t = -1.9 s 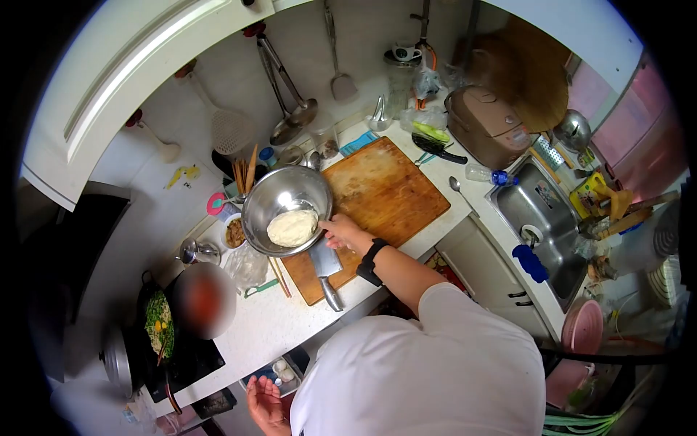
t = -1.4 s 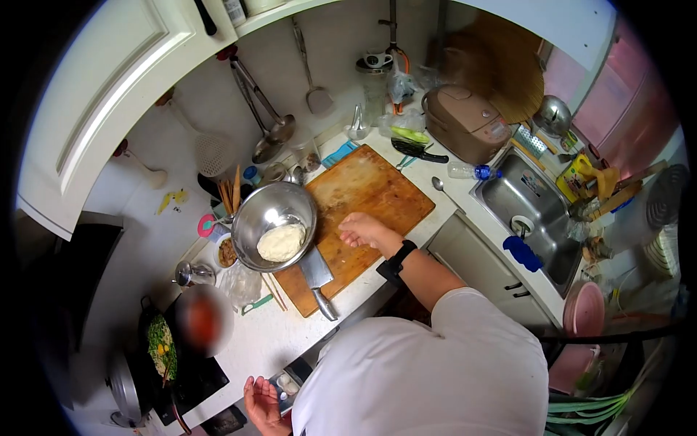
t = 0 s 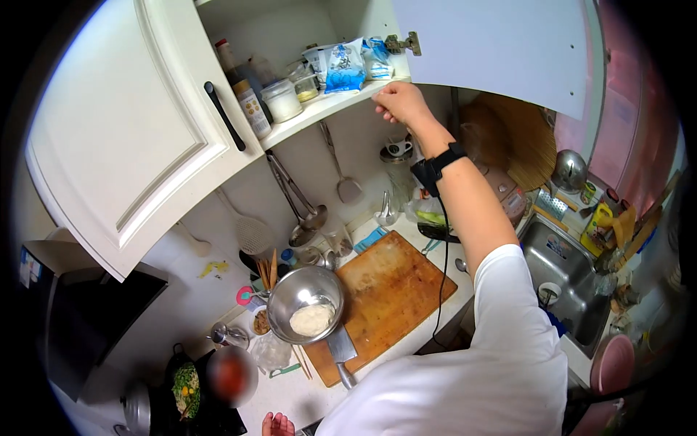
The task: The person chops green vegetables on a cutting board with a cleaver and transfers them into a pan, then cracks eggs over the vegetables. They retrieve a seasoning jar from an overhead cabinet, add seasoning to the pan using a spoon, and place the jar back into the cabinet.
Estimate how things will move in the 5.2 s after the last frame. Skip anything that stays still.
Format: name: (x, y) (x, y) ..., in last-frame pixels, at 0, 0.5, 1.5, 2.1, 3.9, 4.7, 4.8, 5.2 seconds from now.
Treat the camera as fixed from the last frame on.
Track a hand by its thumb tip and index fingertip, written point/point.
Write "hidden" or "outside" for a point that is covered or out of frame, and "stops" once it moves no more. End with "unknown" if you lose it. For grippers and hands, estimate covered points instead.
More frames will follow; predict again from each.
blue and white seasoning bag: (344, 66) (342, 67) (355, 61) (319, 69) (316, 69) (345, 63) stops
right hand: (373, 97)/(378, 102) (353, 71)/(371, 72) (373, 62)/(378, 64) (328, 76)/(334, 77) (336, 74)/(336, 71) (333, 73)/(340, 70) (313, 87)/(323, 86) (282, 110)/(305, 99)

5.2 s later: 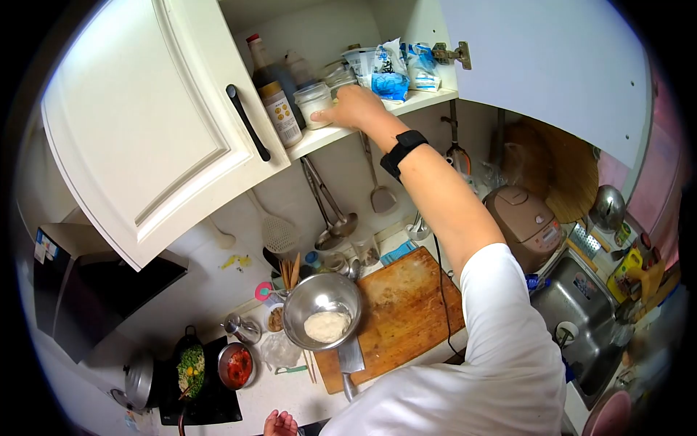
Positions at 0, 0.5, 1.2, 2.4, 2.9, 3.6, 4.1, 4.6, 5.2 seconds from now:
clear jar of white seasoning: (315, 106) (317, 103) (290, 316) (182, 415) (181, 407) (183, 401) (179, 405) (179, 408) (173, 401)
small clear plastic spoon: hidden hidden (303, 293) (171, 407) (176, 400) (164, 365) (162, 340) (156, 351) (157, 387)
left hand: (273, 413)/(278, 409) (268, 416)/(273, 411) (282, 403)/(267, 386) (194, 419)/(173, 408) (193, 412)/(175, 401) (194, 406)/(179, 397) (189, 409)/(177, 401) (189, 411)/(176, 404) (183, 404)/(169, 398)
right hand: (316, 117)/(342, 105) (312, 116)/(335, 103) (296, 338)/(289, 305) (172, 403)/(171, 401) (175, 390)/(176, 393) (164, 352)/(165, 355) (160, 329)/(162, 332) (153, 344)/(156, 344) (155, 376)/(157, 377)

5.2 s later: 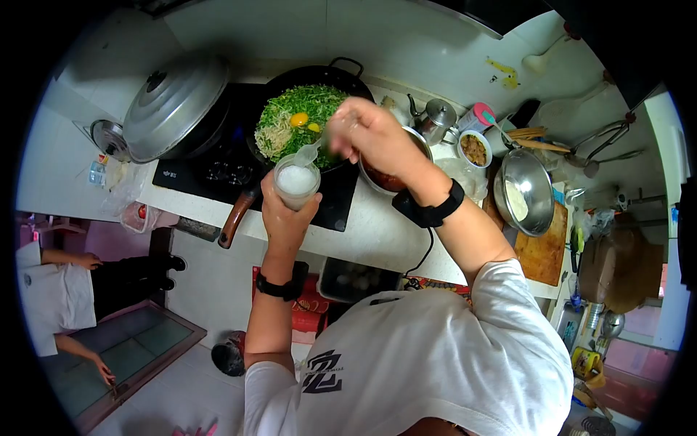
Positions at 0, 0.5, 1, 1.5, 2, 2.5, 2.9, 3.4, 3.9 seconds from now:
clear jar of white seasoning: (296, 182) (300, 185) (303, 188) (296, 193) (298, 190) (304, 190) (329, 205) (425, 298) (548, 321)
small clear plastic spoon: (311, 149) (310, 168) (341, 111) (354, 73) (354, 83) (332, 124) (341, 203) (461, 287) (562, 308)
left hand: (319, 195)/(283, 170) (323, 199)/(287, 170) (325, 203)/(289, 175) (319, 207)/(283, 180) (321, 204)/(286, 178) (326, 205)/(291, 177) (349, 222)/(315, 191) (444, 308)/(418, 284) (544, 332)/(548, 307)
right hand: (334, 122)/(334, 126) (332, 144)/(331, 150) (374, 88)/(369, 93) (381, 63)/(376, 68) (381, 70)/(374, 74) (363, 101)/(361, 107) (357, 188)/(358, 182) (468, 308)/(451, 268) (541, 342)/(556, 313)

